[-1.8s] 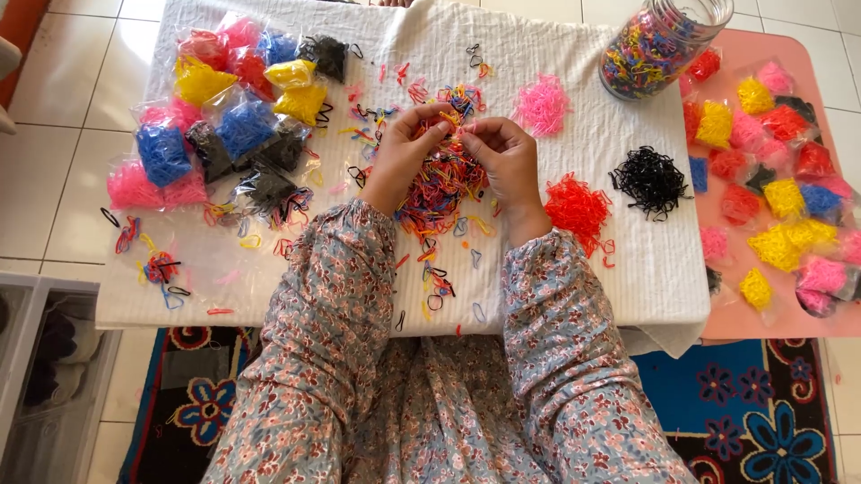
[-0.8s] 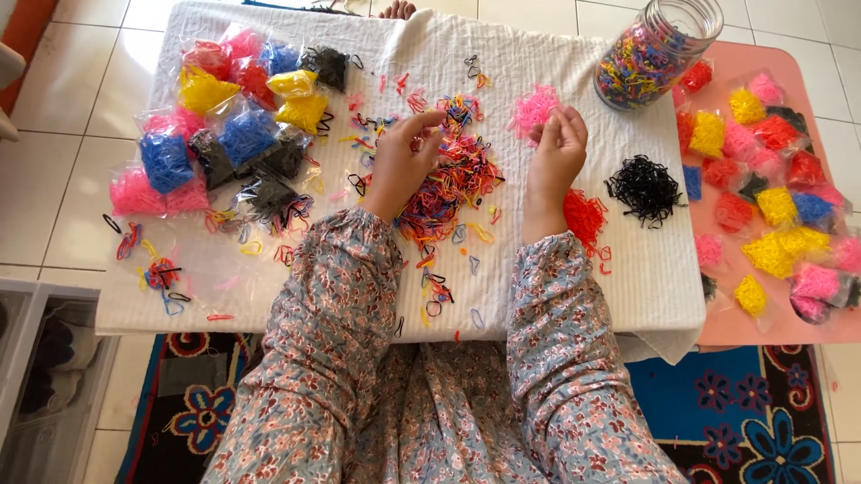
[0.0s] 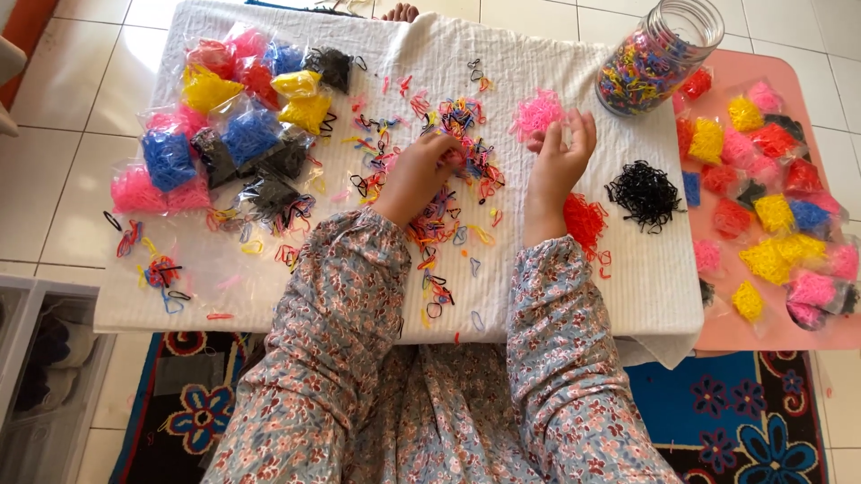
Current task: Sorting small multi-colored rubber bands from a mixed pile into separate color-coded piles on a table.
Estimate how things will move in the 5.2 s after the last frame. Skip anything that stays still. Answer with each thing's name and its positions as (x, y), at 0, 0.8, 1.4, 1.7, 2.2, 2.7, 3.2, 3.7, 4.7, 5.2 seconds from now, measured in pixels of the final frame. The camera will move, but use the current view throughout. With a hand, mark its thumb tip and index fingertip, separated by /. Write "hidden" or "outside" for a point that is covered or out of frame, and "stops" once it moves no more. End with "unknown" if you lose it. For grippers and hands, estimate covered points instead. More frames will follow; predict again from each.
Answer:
mixed multicolored rubber bands: (452, 175) (441, 156) (451, 163) (454, 185) stops
small pink rubber band: hidden hidden (468, 138) (470, 140) (463, 140) (468, 140) (462, 138) (467, 140) (459, 146) (548, 124)
left hand: (455, 165)/(466, 151) (399, 103)/(438, 98) (441, 127)/(448, 109) (466, 145)/(460, 122) (452, 137)/(455, 126) (473, 149)/(469, 131) (459, 141)/(462, 133) (452, 136)/(461, 126) (460, 142)/(463, 138) (437, 129)/(440, 122)
right hand: (556, 124)/(571, 107) (464, 143)/(461, 129) (472, 138)/(472, 130) (474, 135)/(477, 129) (469, 140)/(472, 131) (474, 138)/(477, 130) (465, 144)/(468, 131) (486, 135)/(479, 126) (457, 153)/(466, 139) (556, 124)/(562, 117)

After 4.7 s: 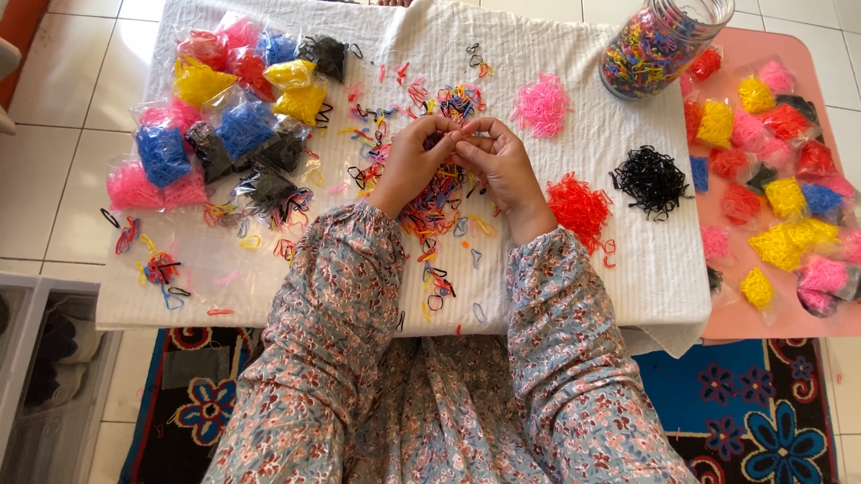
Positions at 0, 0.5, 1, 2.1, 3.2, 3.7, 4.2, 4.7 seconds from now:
mixed multicolored rubber bands: (441, 188) (441, 188) (441, 188) (450, 146) (450, 159) (447, 160) (448, 173) (449, 172)
small pink rubber band: (457, 134) (549, 109) hidden hidden hidden hidden hidden hidden
left hand: (458, 131)/(462, 126) (434, 117)/(437, 110) (415, 127)/(425, 111) (434, 118)/(440, 98) (442, 127)/(449, 100) (443, 128)/(447, 103) (454, 140)/(459, 117) (446, 139)/(459, 121)
right hand: (455, 142)/(464, 128) (557, 109)/(564, 102) (517, 115)/(514, 100) (473, 131)/(472, 108) (482, 124)/(491, 121) (471, 123)/(476, 118) (479, 128)/(477, 121) (487, 127)/(491, 125)

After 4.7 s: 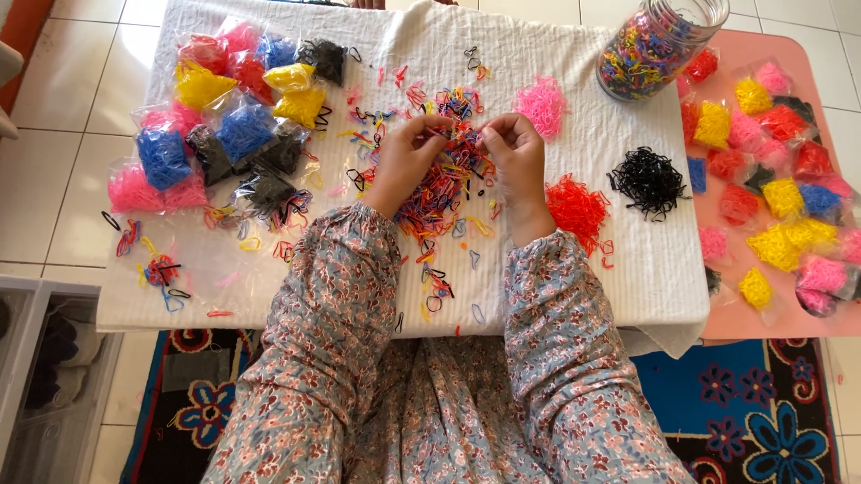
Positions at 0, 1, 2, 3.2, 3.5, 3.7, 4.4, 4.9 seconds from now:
mixed multicolored rubber bands: (445, 172) (450, 168) (438, 151) (445, 139) (443, 139) (445, 138) (438, 134) (446, 168)
small pink rubber band: (478, 132) (553, 108) hidden hidden hidden hidden hidden hidden
left hand: (445, 141)/(457, 123) (460, 231)/(465, 164) (411, 116)/(411, 109) (435, 120)/(431, 109) (436, 121)/(433, 110) (438, 118)/(432, 108) (409, 103)/(413, 98) (448, 142)/(449, 122)
right hand: (485, 129)/(489, 127) (548, 107)/(556, 102) (560, 117)/(572, 92) (459, 133)/(465, 130) (461, 136)/(467, 131) (464, 130)/(470, 127) (466, 136)/(472, 125) (472, 128)/(477, 119)

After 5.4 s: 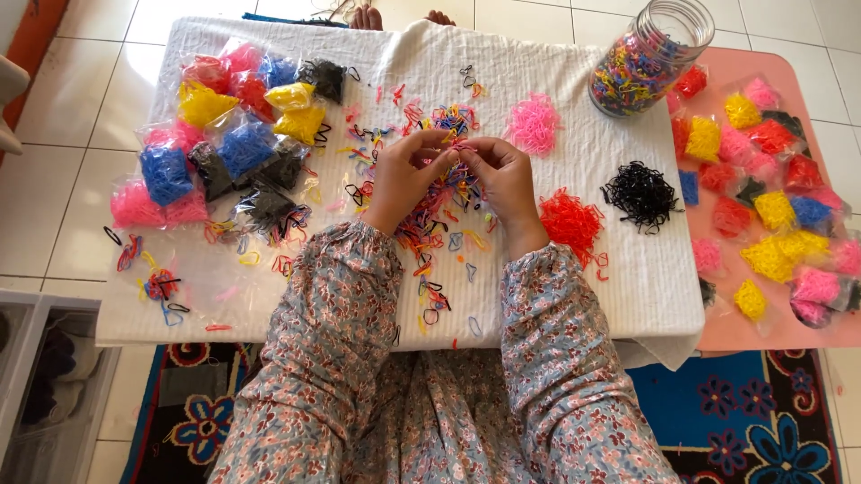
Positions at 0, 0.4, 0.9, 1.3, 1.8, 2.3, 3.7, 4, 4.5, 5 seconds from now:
mixed multicolored rubber bands: (441, 195) (441, 195) (441, 195) (441, 195) (441, 195) (447, 171) (444, 165) (441, 162) (435, 161) (435, 159)
small pink rubber band: (459, 147) (460, 142) (455, 146) (461, 143) (553, 124) hidden hidden hidden hidden hidden
left hand: (455, 154)/(450, 133) (443, 141)/(441, 133) (450, 144)/(449, 137) (454, 150)/(452, 141) (435, 149)/(436, 134) (447, 216)/(453, 175) (441, 149)/(441, 138) (437, 144)/(436, 136) (426, 131)/(425, 134) (415, 134)/(423, 133)
right hand: (456, 148)/(459, 139) (467, 142)/(462, 134) (458, 147)/(458, 138) (461, 148)/(464, 139) (546, 125)/(565, 115) (542, 121)/(542, 115) (466, 143)/(471, 140) (463, 153)/(458, 150) (448, 158)/(451, 149) (462, 152)/(468, 147)

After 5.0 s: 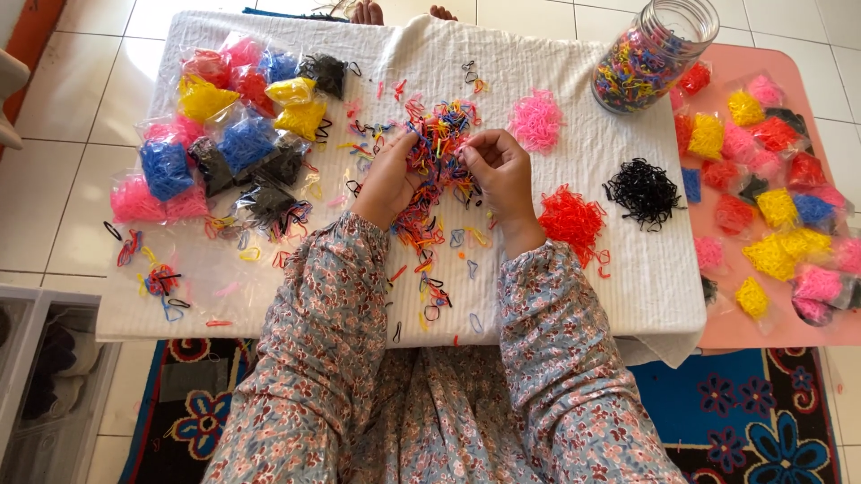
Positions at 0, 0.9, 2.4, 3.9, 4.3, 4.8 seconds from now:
mixed multicolored rubber bands: (436, 156) (445, 158) (438, 191) (459, 171) (448, 163) (449, 157)
left hand: (416, 131)/(424, 130) (429, 127)/(439, 118) (458, 147)/(456, 128) (469, 183)/(464, 144) (442, 164)/(449, 149) (434, 148)/(441, 119)
right hand: (463, 149)/(469, 143) (495, 126)/(494, 118) (458, 148)/(456, 135) (539, 126)/(536, 112) (461, 160)/(458, 131) (470, 146)/(467, 119)

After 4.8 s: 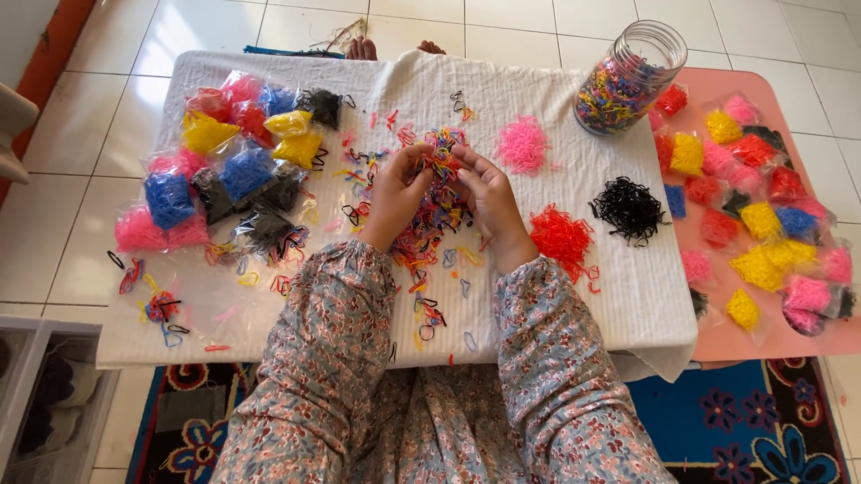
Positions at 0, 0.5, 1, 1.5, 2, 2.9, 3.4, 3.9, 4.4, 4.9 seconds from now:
mixed multicolored rubber bands: (440, 181) (438, 184) (442, 183) (434, 192) (432, 201) (433, 210) stops
small pink rubber band: hidden hidden hidden hidden hidden (432, 178) (438, 169) (441, 167) (446, 168) (450, 168)
left hand: (426, 173)/(431, 146) (431, 169)/(436, 147) (431, 169)/(437, 155) (442, 173)/(447, 157) (427, 161)/(430, 159) (421, 155)/(423, 155) (431, 166)/(433, 165) (422, 154)/(426, 152) (443, 168)/(445, 164) (450, 175)/(452, 165)
right hand: (460, 170)/(456, 146) (454, 173)/(452, 153) (467, 169)/(457, 145) (458, 176)/(447, 156) (449, 178)/(444, 156) (433, 182)/(431, 175) (438, 175)/(436, 169) (446, 172)/(443, 163) (448, 171)/(448, 161) (452, 165)/(454, 162)

